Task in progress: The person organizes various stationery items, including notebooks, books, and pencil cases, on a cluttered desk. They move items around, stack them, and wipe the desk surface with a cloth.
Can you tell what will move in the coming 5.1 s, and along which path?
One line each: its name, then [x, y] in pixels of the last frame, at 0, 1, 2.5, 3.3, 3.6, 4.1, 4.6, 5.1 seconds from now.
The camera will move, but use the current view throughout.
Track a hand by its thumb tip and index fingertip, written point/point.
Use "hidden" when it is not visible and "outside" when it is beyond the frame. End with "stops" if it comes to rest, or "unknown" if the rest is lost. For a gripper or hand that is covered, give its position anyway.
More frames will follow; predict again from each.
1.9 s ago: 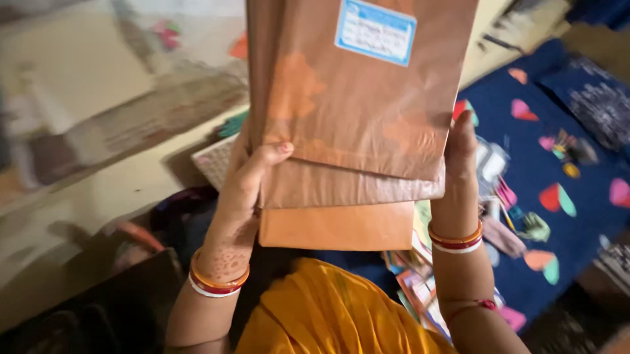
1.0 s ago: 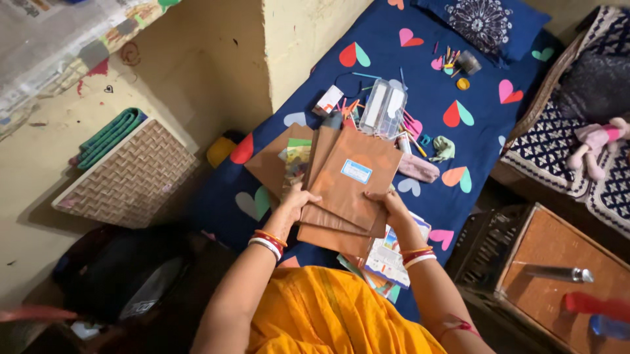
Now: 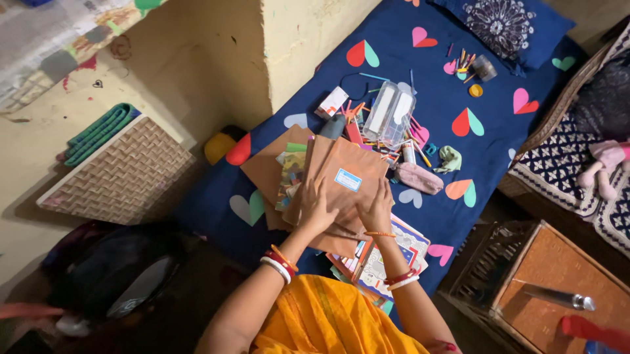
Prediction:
stack of brown-covered notebooks: [340, 192] outside stops
left hand: [337, 211]/[322, 175] outside outside outside outside outside outside outside
right hand: [357, 202]/[382, 178] [128, 203]/[99, 154] outside outside outside outside outside outside

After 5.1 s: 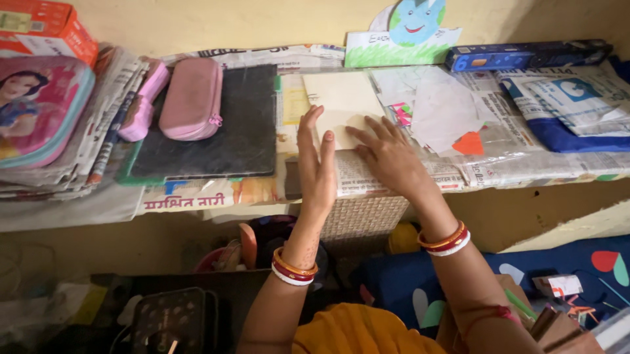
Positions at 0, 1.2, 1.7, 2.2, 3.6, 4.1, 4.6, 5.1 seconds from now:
pink zippered pencil case: [191, 98] [179, 84] [183, 79] [193, 80] [514, 184] outside outside outside
pink guitar-shaped pencil box: [144, 100] [134, 88] [144, 74] [151, 74] [401, 162] [544, 286] outside outside
left hand: [329, 133]/[321, 108] [167, 110]/[120, 113] [169, 100]/[143, 88] [180, 97]/[147, 69] [394, 236]/[382, 197] outside/[557, 328] outside outside
right hand: [356, 150]/[349, 127] [181, 133]/[161, 94] [180, 126]/[190, 82] [187, 123]/[199, 73] [500, 258]/[540, 194] outside outside outside

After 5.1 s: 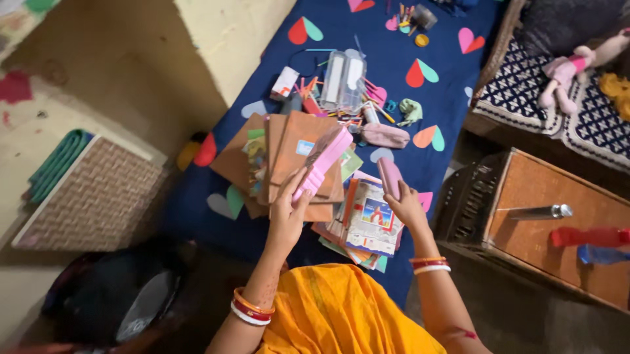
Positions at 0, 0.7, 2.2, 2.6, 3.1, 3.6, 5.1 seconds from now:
pink zippered pencil case: [390, 177] [390, 149] [398, 150] [398, 150] [398, 150] [398, 150] hidden
pink guitar-shaped pencil box: [323, 160] [366, 154] [384, 144] [384, 144] [384, 144] [384, 144] hidden
left hand: [309, 190]/[305, 169] [361, 163]/[360, 145] [374, 173]/[373, 155] [346, 168]/[352, 162] [216, 207]/[216, 191] outside outside
right hand: [385, 196]/[402, 179] [384, 160]/[383, 157] [391, 163]/[385, 156] [378, 162]/[371, 153] [291, 161]/[281, 155] [124, 201]/[110, 202] outside

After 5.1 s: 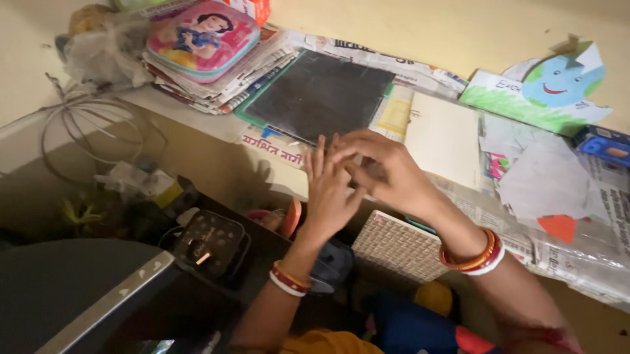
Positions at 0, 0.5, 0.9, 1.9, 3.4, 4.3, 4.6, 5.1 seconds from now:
Snow White pencil case: [203, 39] [203, 39] [203, 39] [204, 20] [278, 44] [516, 274] outside outside
orange Surya box: [251, 8] [251, 8] [251, 8] outside [359, 18] outside outside outside
left hand: [365, 179]/[351, 146] [336, 163]/[326, 137] [199, 92]/[179, 77] [229, 55]/[180, 41] [276, 53]/[230, 53] [475, 312]/[436, 248] outside outside
right hand: [355, 169]/[335, 157] [276, 102]/[266, 86] [256, 64]/[252, 50] [254, 3]/outside [378, 52]/outside outside outside outside

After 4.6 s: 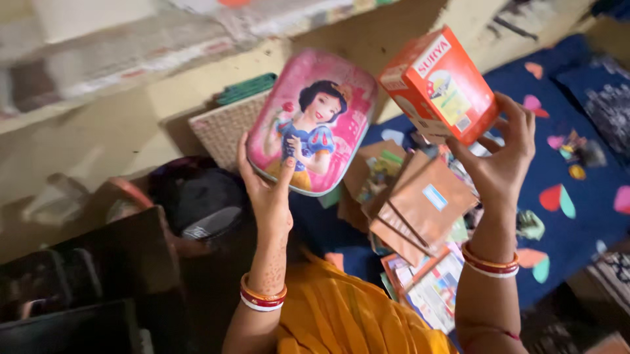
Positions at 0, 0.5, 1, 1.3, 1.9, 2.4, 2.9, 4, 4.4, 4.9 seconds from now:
Snow White pencil case: [312, 121] [386, 164] [416, 149] [431, 149] [401, 144] [403, 145] stops
orange Surya box: [439, 88] [531, 162] [528, 190] [505, 207] [478, 218] [472, 224] [475, 223] [475, 223] [475, 223] hidden
left hand: [292, 161]/[249, 133] [378, 183]/[349, 156] [416, 154]/[395, 129] [433, 147]/[414, 126] [410, 140]/[387, 126] [416, 142]/[393, 126] [462, 166]/[449, 141] [374, 169]/[361, 141] [269, 162]/[248, 135] [72, 172]/[33, 155]
right hand: [447, 137]/[492, 99] [526, 198]/[571, 183] [519, 213]/[554, 211] [496, 226]/[526, 228] [470, 232]/[496, 235] [466, 237]/[491, 240] [489, 219]/[506, 212] [418, 179]/[426, 156] [342, 161]/[343, 135] [187, 145]/[172, 116]

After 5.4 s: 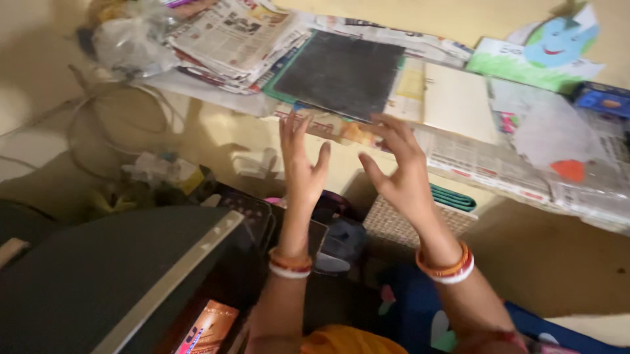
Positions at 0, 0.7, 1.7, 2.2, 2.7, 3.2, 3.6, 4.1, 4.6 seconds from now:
stack of folded newspapers: [236, 39] [231, 32] [210, 22] [208, 17] [208, 4] [215, 16] outside [346, 98] [373, 195]
left hand: [328, 142]/[310, 116] [336, 133]/[323, 105] [329, 124]/[308, 99] [329, 123]/[307, 99] [329, 122]/[307, 98] [329, 123]/[308, 98] [328, 122]/[308, 100] [286, 111]/[325, 108] [349, 202]/[353, 191]
right hand: [363, 157]/[364, 127] [234, 93]/[232, 53] [251, 56]/[215, 46] [246, 40]/[233, 31] [243, 6]/outside [259, 41]/[243, 4] outside [401, 126]/[398, 98] [431, 281]/[435, 211]

